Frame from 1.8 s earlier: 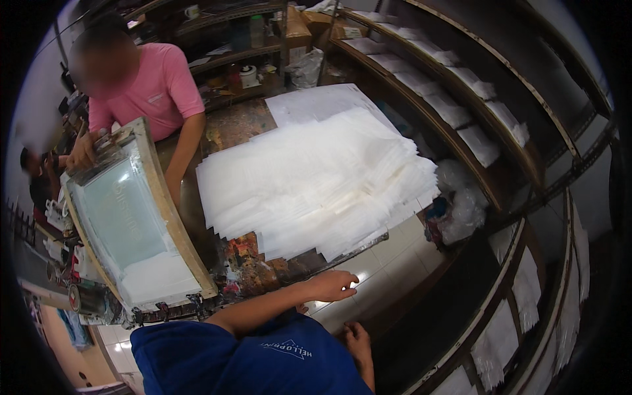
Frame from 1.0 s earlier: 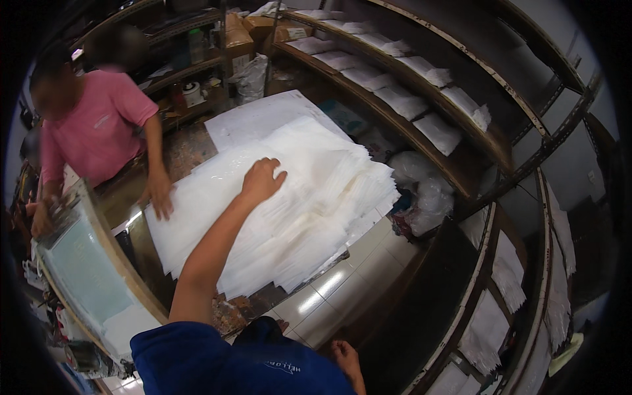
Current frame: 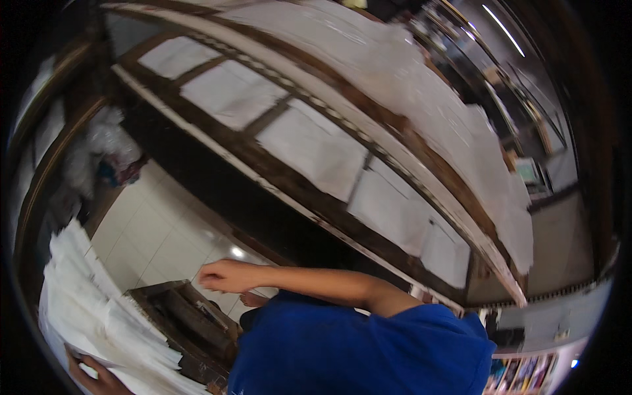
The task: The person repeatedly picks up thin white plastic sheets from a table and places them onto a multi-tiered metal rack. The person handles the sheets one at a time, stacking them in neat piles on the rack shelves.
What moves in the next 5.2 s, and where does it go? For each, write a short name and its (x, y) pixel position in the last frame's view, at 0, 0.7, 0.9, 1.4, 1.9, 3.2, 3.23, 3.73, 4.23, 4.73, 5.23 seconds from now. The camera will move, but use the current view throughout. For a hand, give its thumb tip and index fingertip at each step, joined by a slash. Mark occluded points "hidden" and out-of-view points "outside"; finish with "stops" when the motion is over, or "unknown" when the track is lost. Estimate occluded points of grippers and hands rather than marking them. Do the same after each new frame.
thin white plastic sheet: (97, 354) (315, 268) (334, 216) (436, 240) (434, 239) hidden hidden hidden hidden hidden hidden
left hand: (86, 349)/(77, 343) (314, 301)/(319, 286) (310, 295)/(307, 284) (273, 308)/(270, 307) (273, 318)/(271, 317) (174, 332)/(166, 325) (170, 334)/(161, 327) (143, 339)/(137, 333) (108, 378)/(103, 380) (87, 359)/(86, 365) (95, 376)/(88, 376)
right hand: (204, 285)/(205, 285) (312, 267)/(301, 261) (362, 217)/(354, 209) (429, 178)/(429, 175) (432, 185)/(432, 183) (253, 210)/(246, 204) (246, 215)/(240, 208) (213, 254)/(210, 251) (198, 250)/(197, 248) (211, 244)/(209, 240) (219, 264)/(218, 258)

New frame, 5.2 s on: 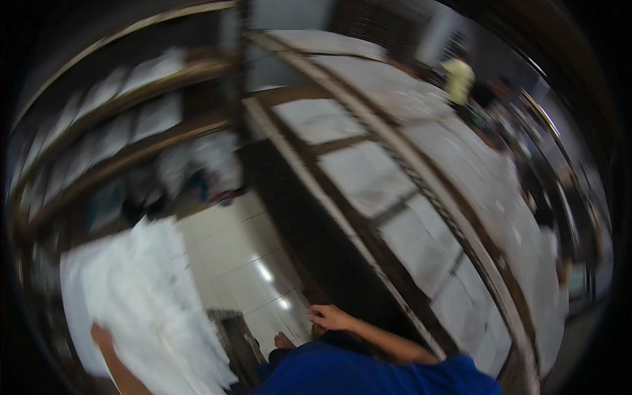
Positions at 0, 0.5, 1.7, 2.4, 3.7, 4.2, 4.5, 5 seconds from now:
thin white plastic sheet: (123, 326) (99, 281) (486, 370) (486, 370) hidden hidden hidden (477, 320)
left hand: (102, 327)/(93, 321) (108, 303)/(108, 306) (323, 322)/(326, 317) (318, 324)/(319, 320) (260, 333)/(254, 331) (137, 349)/(131, 349) (113, 318)/(106, 319) (102, 323)/(100, 321)
right hand: (310, 319)/(309, 313) (294, 308)/(293, 304) (485, 333)/(488, 332) (480, 336)/(484, 335) (303, 298)/(304, 298) (291, 276)/(295, 276) (312, 280)/(314, 282) (295, 291)/(296, 290)

